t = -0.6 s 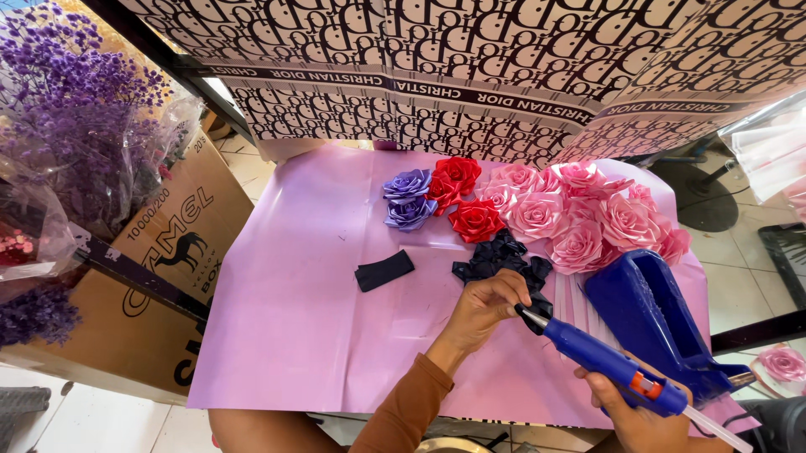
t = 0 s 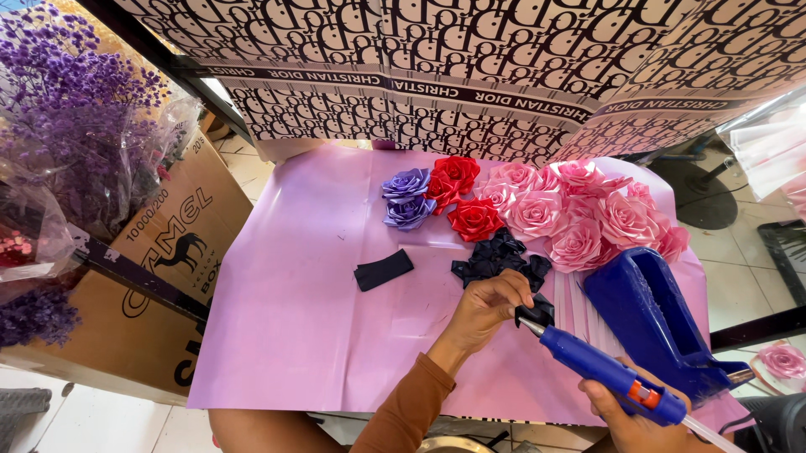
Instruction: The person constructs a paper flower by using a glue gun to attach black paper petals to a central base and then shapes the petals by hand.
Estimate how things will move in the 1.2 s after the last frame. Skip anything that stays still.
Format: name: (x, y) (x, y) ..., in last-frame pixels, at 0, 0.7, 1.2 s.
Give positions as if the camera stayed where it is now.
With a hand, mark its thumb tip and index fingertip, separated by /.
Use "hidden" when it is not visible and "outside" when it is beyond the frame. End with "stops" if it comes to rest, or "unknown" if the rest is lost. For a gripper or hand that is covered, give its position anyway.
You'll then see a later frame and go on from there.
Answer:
blue hot glue gun: (609, 372) (603, 375) (742, 317)
black paper flower: (535, 311) (531, 312) (510, 288)
left hand: (518, 310)/(520, 307) (514, 308)/(515, 306) (488, 282)/(488, 278)
right hand: (589, 382)/(607, 363) (583, 385)/(595, 382) (712, 319)/(730, 322)

